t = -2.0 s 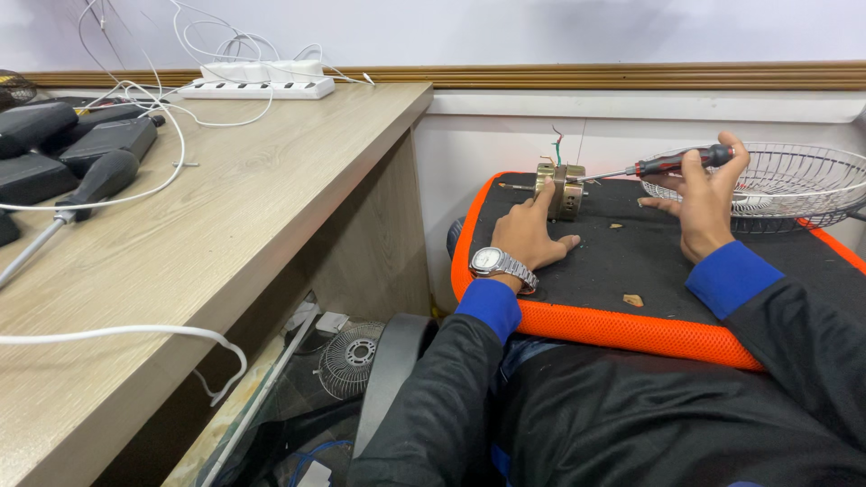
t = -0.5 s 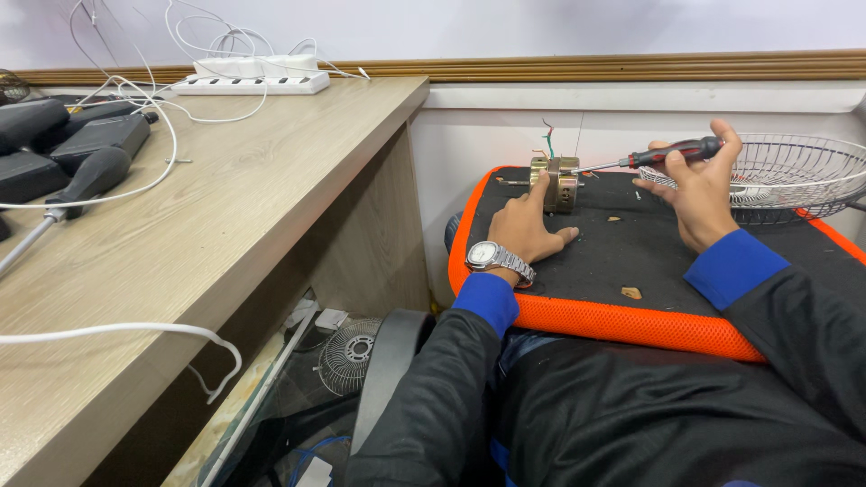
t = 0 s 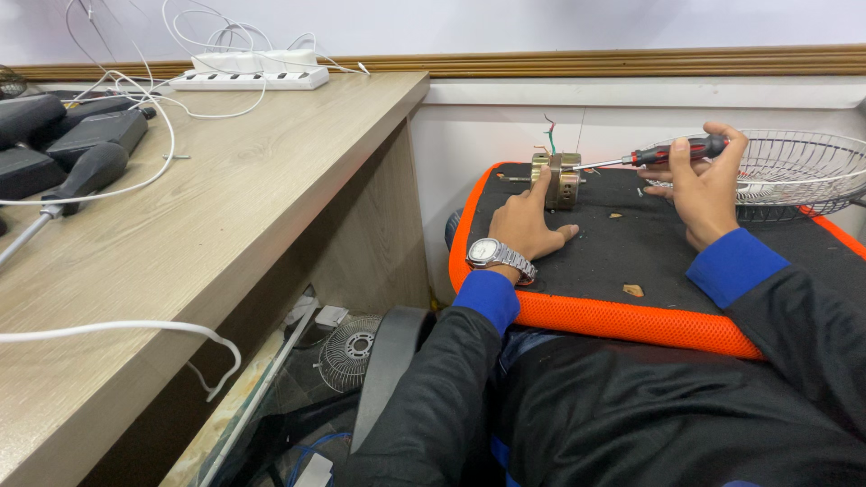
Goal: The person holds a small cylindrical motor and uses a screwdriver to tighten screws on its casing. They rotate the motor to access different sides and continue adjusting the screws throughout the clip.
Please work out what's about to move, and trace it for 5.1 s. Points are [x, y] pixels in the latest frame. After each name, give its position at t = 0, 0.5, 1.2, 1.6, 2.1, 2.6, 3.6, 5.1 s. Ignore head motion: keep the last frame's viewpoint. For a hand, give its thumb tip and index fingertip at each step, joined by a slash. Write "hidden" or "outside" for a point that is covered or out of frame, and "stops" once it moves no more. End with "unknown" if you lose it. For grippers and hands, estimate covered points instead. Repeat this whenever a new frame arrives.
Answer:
right hand: [677, 143]/[703, 129] [672, 155]/[714, 119] [676, 152]/[716, 118] [678, 152]/[720, 121] [677, 148]/[718, 120] [683, 141]/[715, 125] [678, 154]/[723, 120] [687, 154]/[735, 125]

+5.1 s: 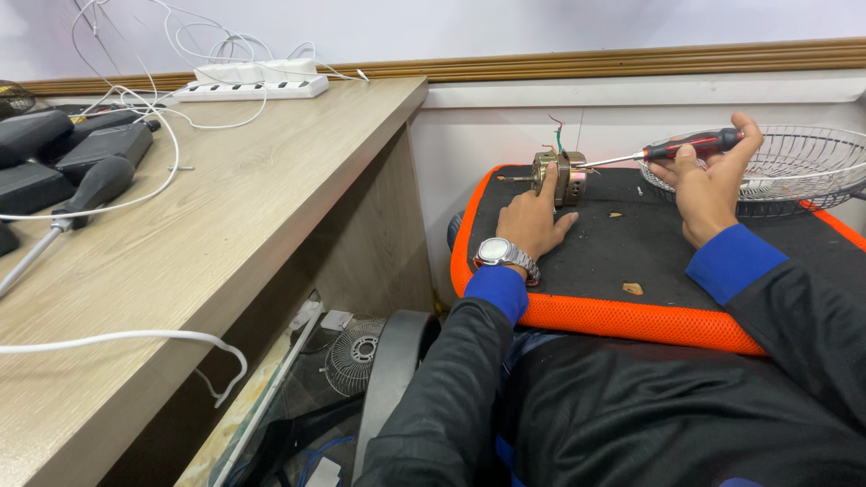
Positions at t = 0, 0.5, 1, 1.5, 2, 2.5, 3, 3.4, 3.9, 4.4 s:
right hand: [686, 150]/[733, 120] [681, 155]/[725, 124] [683, 149]/[718, 117] [685, 143]/[712, 125] [687, 152]/[724, 117] [683, 147]/[719, 112] [682, 140]/[709, 126] [687, 141]/[718, 122] [685, 145]/[722, 113] [677, 145]/[721, 108]

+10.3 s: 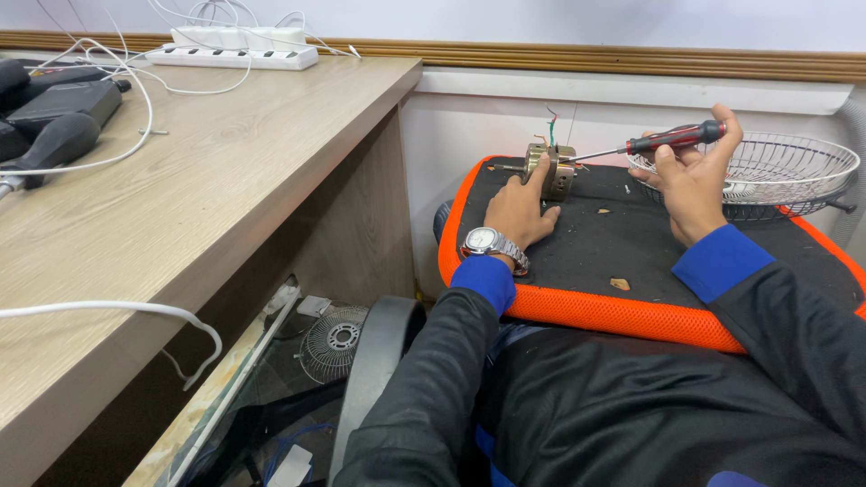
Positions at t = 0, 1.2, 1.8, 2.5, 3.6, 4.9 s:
red and black screwdriver: [654, 142] [635, 164] [620, 230] [618, 215] stops
right hand: [662, 149]/[714, 112] [655, 148]/[680, 124] [590, 220]/[594, 191] [651, 214]/[657, 213] [701, 166]/[698, 145] [693, 196]/[700, 183]

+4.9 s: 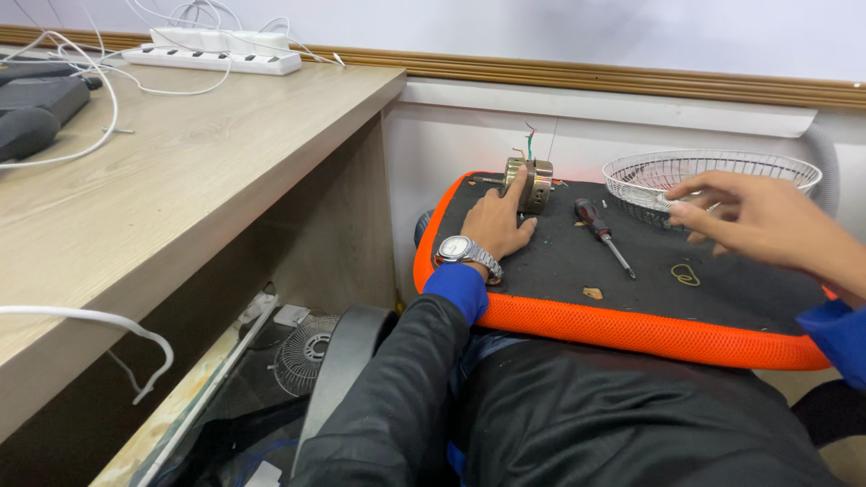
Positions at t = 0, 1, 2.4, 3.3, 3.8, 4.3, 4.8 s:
red and black screwdriver: [599, 229] [647, 121] [628, 164] [624, 159] [618, 163] [614, 160] [615, 155]
right hand: [675, 214]/[681, 201] [652, 112]/[665, 102] [631, 156]/[683, 135] [631, 151]/[680, 134] [631, 155]/[675, 139] [627, 162]/[671, 134] [625, 151]/[683, 116]

